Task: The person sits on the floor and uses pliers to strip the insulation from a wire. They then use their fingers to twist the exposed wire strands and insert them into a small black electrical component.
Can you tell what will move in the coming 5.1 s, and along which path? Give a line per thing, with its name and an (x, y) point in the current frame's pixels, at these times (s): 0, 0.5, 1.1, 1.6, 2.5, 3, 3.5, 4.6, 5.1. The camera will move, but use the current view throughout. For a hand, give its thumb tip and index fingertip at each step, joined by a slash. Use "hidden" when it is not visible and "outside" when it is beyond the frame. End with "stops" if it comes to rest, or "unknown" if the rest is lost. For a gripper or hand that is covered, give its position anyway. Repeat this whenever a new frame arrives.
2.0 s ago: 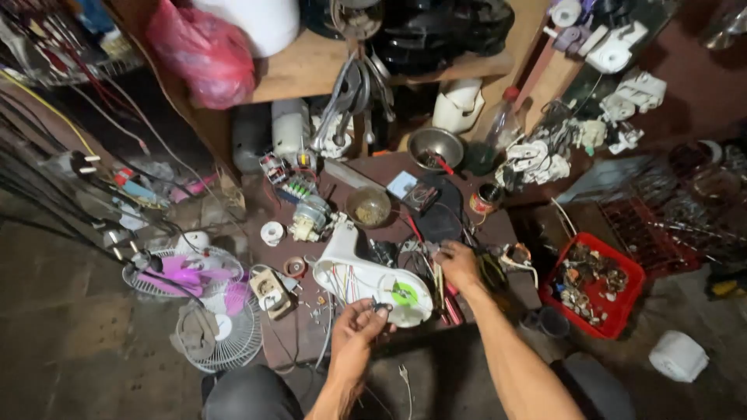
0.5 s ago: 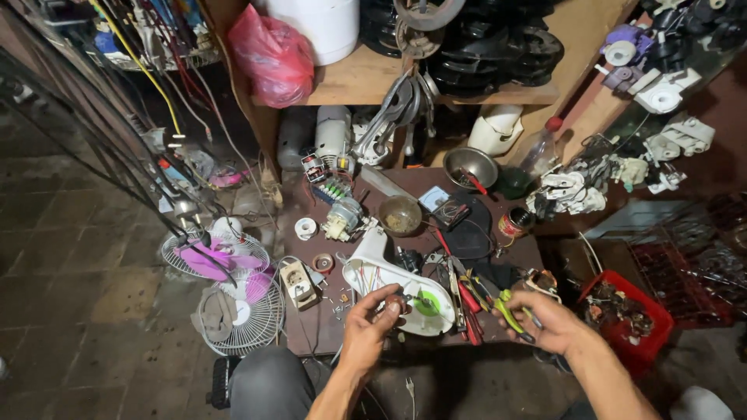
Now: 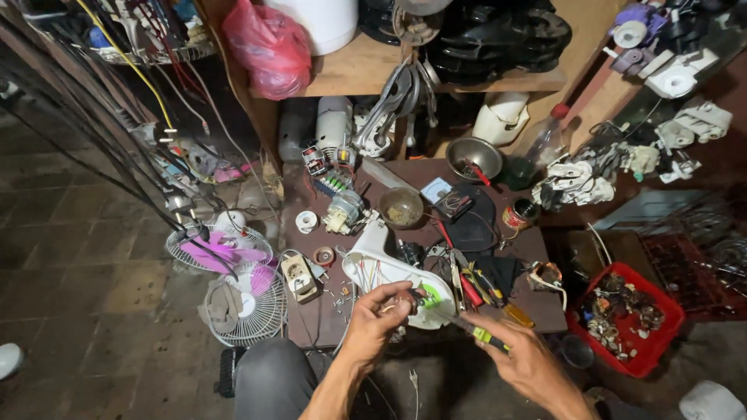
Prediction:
small black electrical component: (412, 297) (421, 307) (417, 323) (417, 332) (417, 340) (412, 332) (413, 343) (410, 337) (413, 353)
lime-green utility knife: (479, 334) (477, 338) (463, 350) (463, 368) (461, 381) (457, 363) (452, 381) (449, 374) (452, 391)
left hand: (411, 307)/(410, 286) (418, 315)/(422, 296) (415, 320)/(419, 311) (416, 332)/(419, 322) (415, 337)/(418, 328) (410, 329)/(412, 320) (411, 343)/(413, 334) (406, 335)/(408, 327) (410, 350)/(412, 342)
right hand: (487, 350)/(462, 313) (484, 352)/(460, 317) (464, 363)/(448, 328) (451, 375)/(448, 368) (442, 383)/(457, 393) (446, 372)/(441, 332) (436, 389)/(438, 393) (437, 379)/(443, 356) (438, 402)/(433, 398)

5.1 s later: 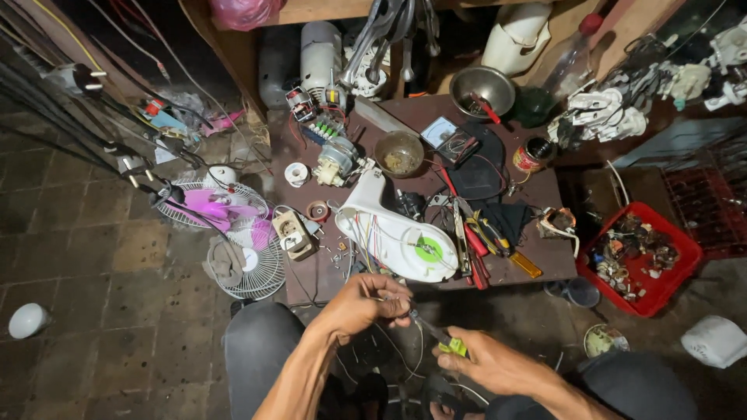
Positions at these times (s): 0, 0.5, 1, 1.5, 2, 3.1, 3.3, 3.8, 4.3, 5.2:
small black electrical component: (411, 312) (412, 314) (407, 322) (408, 303) (409, 296) (408, 313) (405, 313) (398, 305) (399, 301) (389, 260)
lime-green utility knife: (453, 345) (454, 354) (454, 350) (458, 325) (466, 298) (453, 350) (453, 348) (450, 342) (450, 314) (484, 210)
left hand: (407, 309)/(410, 300) (406, 312)/(411, 304) (408, 315)/(410, 308) (405, 302)/(410, 294) (403, 296)/(406, 285) (409, 311)/(414, 298) (408, 308)/(410, 296) (404, 295)/(403, 291) (397, 291)/(403, 292) (378, 257)/(381, 263)
right hand: (437, 357)/(434, 351) (429, 357)/(444, 368) (439, 350)/(455, 359) (455, 329)/(461, 317) (459, 305)/(468, 292) (441, 366)/(430, 364) (439, 362)/(436, 363) (430, 349)/(440, 357) (453, 320)/(461, 315) (466, 227)/(474, 220)

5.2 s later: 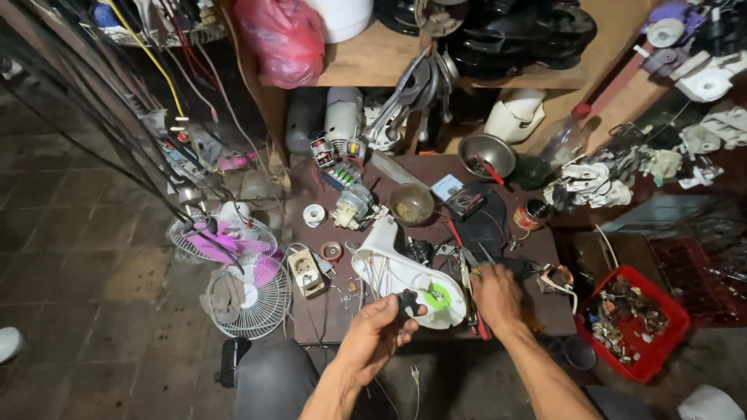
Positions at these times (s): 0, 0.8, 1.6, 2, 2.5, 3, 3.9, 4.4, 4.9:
thin cream-handled blade tool: (466, 280) (462, 308) (439, 310) (438, 318) (432, 313) (429, 312) (425, 311) (426, 314) (433, 309)
left hand: (398, 299)/(401, 306) (399, 296)/(413, 286) (405, 301)/(417, 282) (402, 302)/(414, 284) (406, 306)/(414, 285) (411, 307)/(420, 286) (414, 310)/(419, 291) (415, 315)/(418, 295) (416, 310)/(423, 288)
right hand: (473, 278)/(480, 272) (454, 312)/(454, 277) (438, 327)/(434, 287) (435, 331)/(426, 288) (436, 326)/(425, 289) (429, 324)/(429, 289) (427, 322)/(428, 291) (429, 325)/(425, 297) (436, 322)/(432, 288)

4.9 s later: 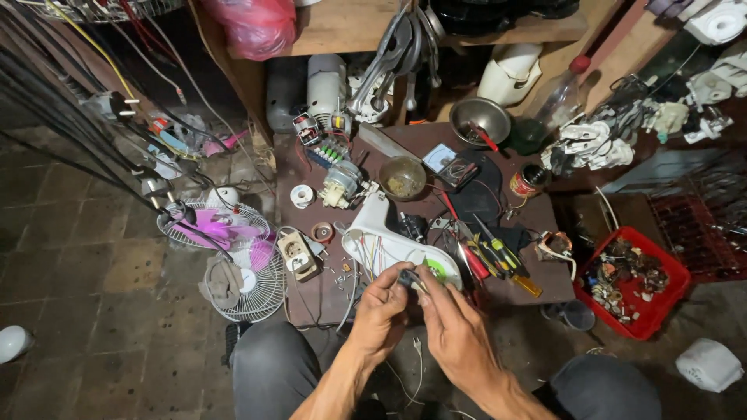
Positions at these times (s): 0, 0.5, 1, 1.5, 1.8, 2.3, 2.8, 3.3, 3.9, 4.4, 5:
small black electrical component: (407, 278) (403, 278) (402, 280) (401, 275) (402, 276) (394, 280) stops
thin cream-handled blade tool: (421, 288) (425, 287) (428, 286) (431, 285) (436, 297) (414, 298) hidden hidden hidden hidden hidden
left hand: (406, 289)/(412, 266) (401, 290)/(404, 264) (405, 291)/(403, 267) (397, 283)/(406, 263) (395, 281)/(408, 262) (398, 288)/(408, 273) (397, 291)/(397, 277) stops
right hand: (425, 302)/(420, 267) (420, 307)/(413, 275) (424, 309)/(411, 280) (433, 297)/(429, 263) (433, 306)/(422, 273) (427, 323)/(416, 283) (422, 327)/(406, 296) (413, 327)/(404, 298) (418, 327)/(406, 293) stops

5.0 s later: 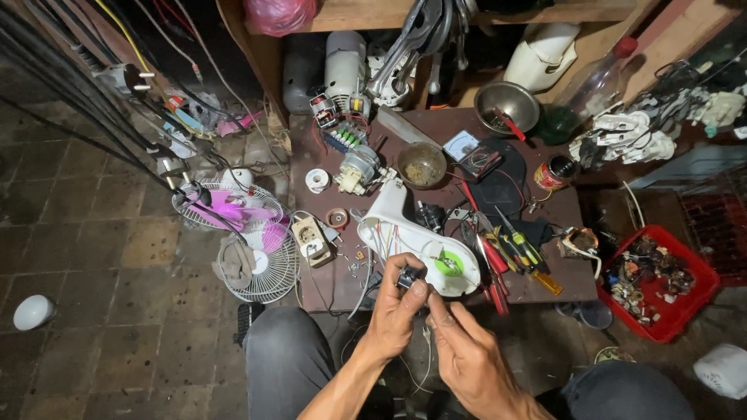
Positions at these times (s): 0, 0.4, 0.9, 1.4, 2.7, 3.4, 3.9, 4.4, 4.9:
left hand: (423, 285)/(421, 272) (423, 283)/(422, 272) (427, 280)/(429, 272) (427, 280)/(430, 277) (431, 281)/(425, 282) (430, 279)/(428, 281) stops
right hand: (434, 328)/(430, 291) (436, 325)/(428, 288) (461, 321)/(437, 284) (460, 316)/(438, 283) (445, 320)/(437, 284) stops

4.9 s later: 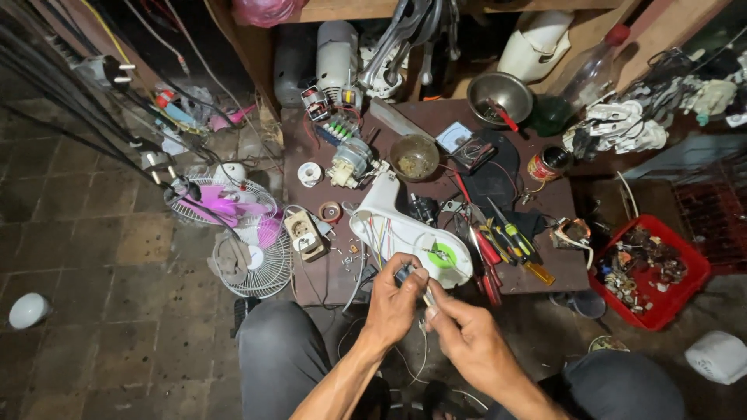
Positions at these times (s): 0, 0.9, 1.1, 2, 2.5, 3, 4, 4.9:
small black electrical component: (404, 273) (412, 273) (406, 276) (414, 266) (417, 271) (415, 266) (423, 267) (426, 266)
thin cream-handled blade tool: (427, 300) (445, 273) (436, 279) (439, 286) hidden hidden hidden hidden
left hand: (423, 271)/(423, 275) (432, 280)/(413, 269) (428, 277)/(426, 257) (426, 273)/(425, 256) (427, 273)/(428, 265) (431, 269)/(426, 259) (437, 269)/(433, 264) (438, 267)/(434, 263)
right hand: (432, 313)/(427, 281) (446, 294)/(445, 255) (449, 299)/(437, 266) (446, 302)/(437, 270) (466, 318)/(439, 274) (449, 305)/(440, 269) (451, 306)/(445, 274) (451, 304)/(446, 275)

